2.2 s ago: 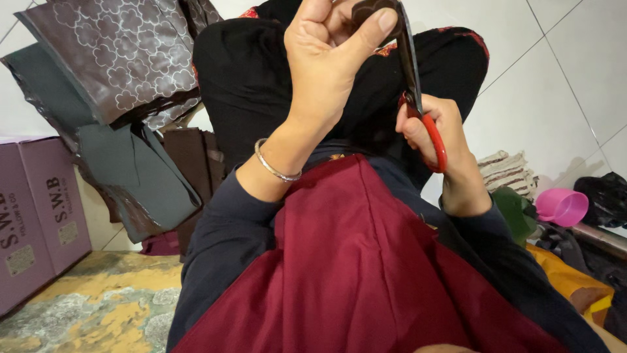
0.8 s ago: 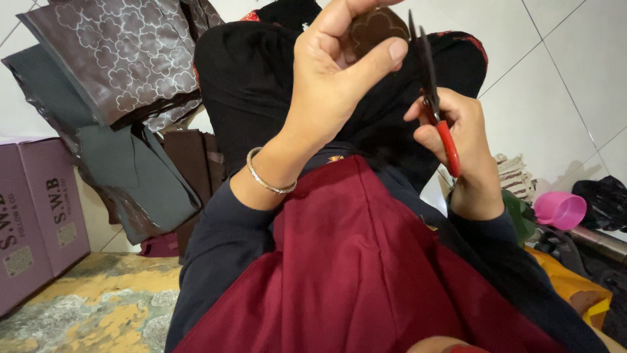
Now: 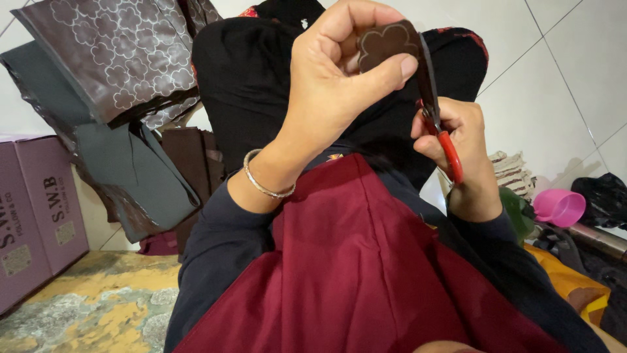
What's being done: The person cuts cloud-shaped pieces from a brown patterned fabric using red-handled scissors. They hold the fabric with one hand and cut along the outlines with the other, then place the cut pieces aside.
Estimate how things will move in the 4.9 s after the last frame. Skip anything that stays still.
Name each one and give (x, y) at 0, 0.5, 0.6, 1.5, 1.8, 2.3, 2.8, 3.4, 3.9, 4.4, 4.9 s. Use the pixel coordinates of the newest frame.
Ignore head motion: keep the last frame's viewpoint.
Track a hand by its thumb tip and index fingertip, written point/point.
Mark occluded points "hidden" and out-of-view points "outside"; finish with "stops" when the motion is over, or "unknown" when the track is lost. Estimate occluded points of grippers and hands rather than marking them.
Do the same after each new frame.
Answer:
red-handled scissors: (433, 114) (431, 119) (433, 117) (470, 122) (477, 122) (482, 120) (489, 121) (496, 120) (515, 126) (531, 125) (532, 122)
small brown cloud-shaped fabric piece: (388, 47) (389, 55) (391, 52) (400, 53) (408, 50) (421, 51) (423, 49) (451, 71) (499, 89) (511, 99) (522, 98)
left hand: (406, 62)/(394, 31) (405, 68)/(399, 60) (407, 66)/(402, 58) (418, 69)/(411, 65) (427, 68)/(411, 71) (440, 69)/(423, 74) (439, 72)/(426, 71) (457, 77)/(460, 64) (506, 91)/(496, 71) (521, 99)/(503, 80) (529, 95)/(501, 84)
right hand: (417, 150)/(420, 137) (422, 156)/(422, 142) (424, 155)/(423, 141) (453, 163)/(455, 132) (460, 165)/(464, 134) (464, 163)/(471, 134) (469, 164)/(490, 139) (488, 159)/(469, 123) (522, 170)/(478, 126) (560, 179)/(483, 143) (553, 177)/(485, 143)

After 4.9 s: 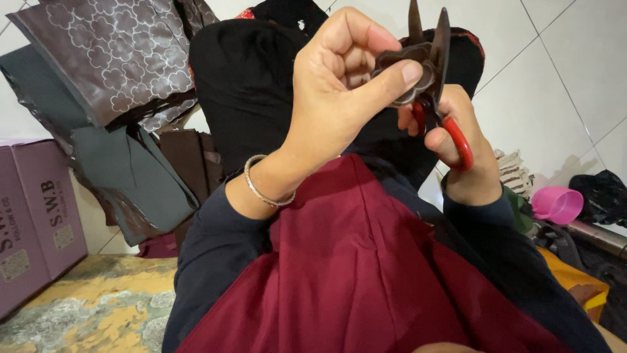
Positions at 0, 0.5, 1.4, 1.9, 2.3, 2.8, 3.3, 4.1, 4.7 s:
red-handled scissors: (433, 98) (437, 97) (441, 97) (440, 96) (442, 96) (446, 101) (440, 94) (455, 103) (455, 111)
left hand: (410, 67)/(387, 57) (414, 72)/(400, 57) (416, 66)/(415, 60) (412, 65)/(410, 59) (407, 65)/(408, 56) (407, 67)/(406, 61) (411, 67)/(410, 60) (409, 71)/(409, 64) (414, 87)/(409, 85)
right hand: (438, 145)/(406, 123) (439, 142)/(411, 118) (442, 145)/(419, 126) (443, 144)/(424, 125) (441, 144)/(428, 124) (451, 144)/(440, 126) (445, 144)/(425, 121) (463, 155)/(428, 104) (465, 168)/(440, 132)

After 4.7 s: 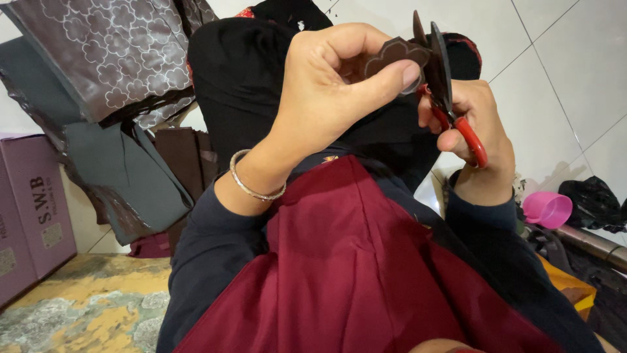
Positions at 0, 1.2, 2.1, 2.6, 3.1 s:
red-handled scissors: (445, 100) (444, 99) (469, 70) (456, 52) (436, 49)
small brown cloud-shaped fabric piece: (397, 64) (392, 62) (399, 76) (397, 51) (379, 58)
left hand: (408, 71)/(404, 70) (406, 68)/(396, 70) (402, 87)/(399, 59) (382, 43)/(389, 40) (371, 42)/(376, 47)
right hand: (453, 149)/(431, 122) (454, 143)/(440, 123) (415, 79)/(432, 74) (412, 57)/(427, 55) (393, 61)/(406, 56)

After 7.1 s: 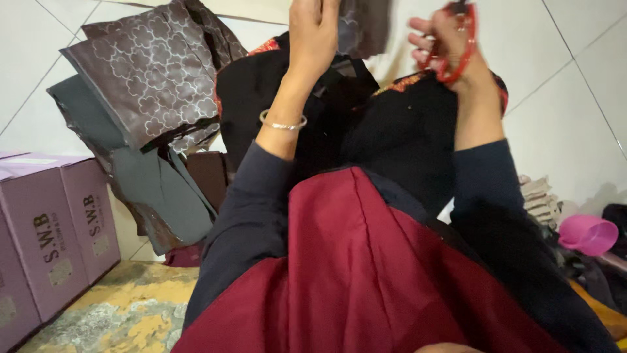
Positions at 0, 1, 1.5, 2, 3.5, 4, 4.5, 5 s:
red-handled scissors: (457, 29) (555, 109) (420, 134) (517, 108) (394, 133) stops
brown fabric sheet with cloud outlines: (362, 24) (399, 80) (305, 78) (352, 88) (279, 115) (292, 112) (291, 118) (292, 124)
left hand: outside (369, 101)/(373, 90) (351, 90)/(365, 76) (325, 124)/(332, 100) (371, 101)/(394, 119) (375, 107)/(392, 144) (369, 111)/(395, 149) (370, 114)/(384, 153)
right hand: (435, 10)/(438, 9) (495, 100)/(521, 87) (402, 152)/(401, 145) (472, 119)/(467, 106) (380, 177)/(362, 126) (387, 180)/(383, 124) (387, 182)/(357, 130) (382, 183)/(354, 134)

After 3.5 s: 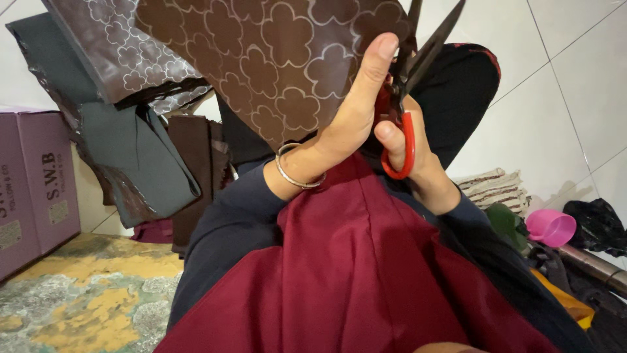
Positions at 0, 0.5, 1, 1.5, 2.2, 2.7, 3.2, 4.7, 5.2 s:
red-handled scissors: (400, 90) (392, 94) (393, 92) (396, 93) (400, 92) (406, 88) (412, 91) (434, 112) (434, 113)
brown fabric sheet with cloud outlines: (284, 59) (298, 58) (298, 61) (301, 62) (305, 54) (310, 50) (311, 49) (310, 40) (319, 45)
left hand: (384, 47)/(402, 75) (386, 56)/(397, 102) (381, 58)/(401, 104) (386, 54)/(393, 101) (387, 44)/(387, 93) (394, 39)/(395, 94) (397, 46)/(396, 80) (382, 69)/(386, 54) (391, 75)/(390, 67)
right hand: (385, 132)/(365, 87) (391, 135)/(386, 87) (391, 138)/(359, 92) (385, 141)/(356, 96) (399, 139)/(392, 96) (417, 151)/(381, 103) (427, 143)/(391, 99) (440, 158)/(418, 131) (445, 164)/(417, 132)

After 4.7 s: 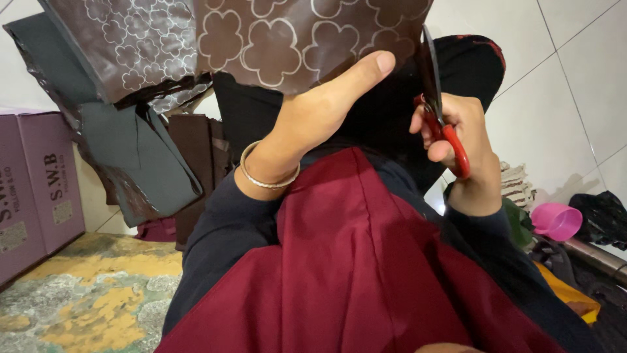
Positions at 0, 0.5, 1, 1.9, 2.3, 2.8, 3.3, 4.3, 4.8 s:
brown fabric sheet with cloud outlines: (309, 37) (317, 42) (320, 41) (324, 47) (329, 45) (339, 43) (332, 38) (315, 28) (317, 26)
left hand: (382, 65)/(385, 50) (391, 72)/(389, 63) (390, 77)/(392, 54) (400, 73)/(406, 60) (406, 80)/(407, 83) (413, 77)/(418, 69) (406, 72)/(412, 70) (394, 57)/(395, 40) (396, 56)/(398, 40)
right hand: (442, 154)/(419, 127) (446, 161)/(419, 128) (450, 164)/(419, 133) (447, 162)/(420, 135) (456, 166)/(427, 135) (452, 163)/(428, 132) (458, 160)/(423, 133) (438, 151)/(423, 126) (438, 149)/(426, 130)

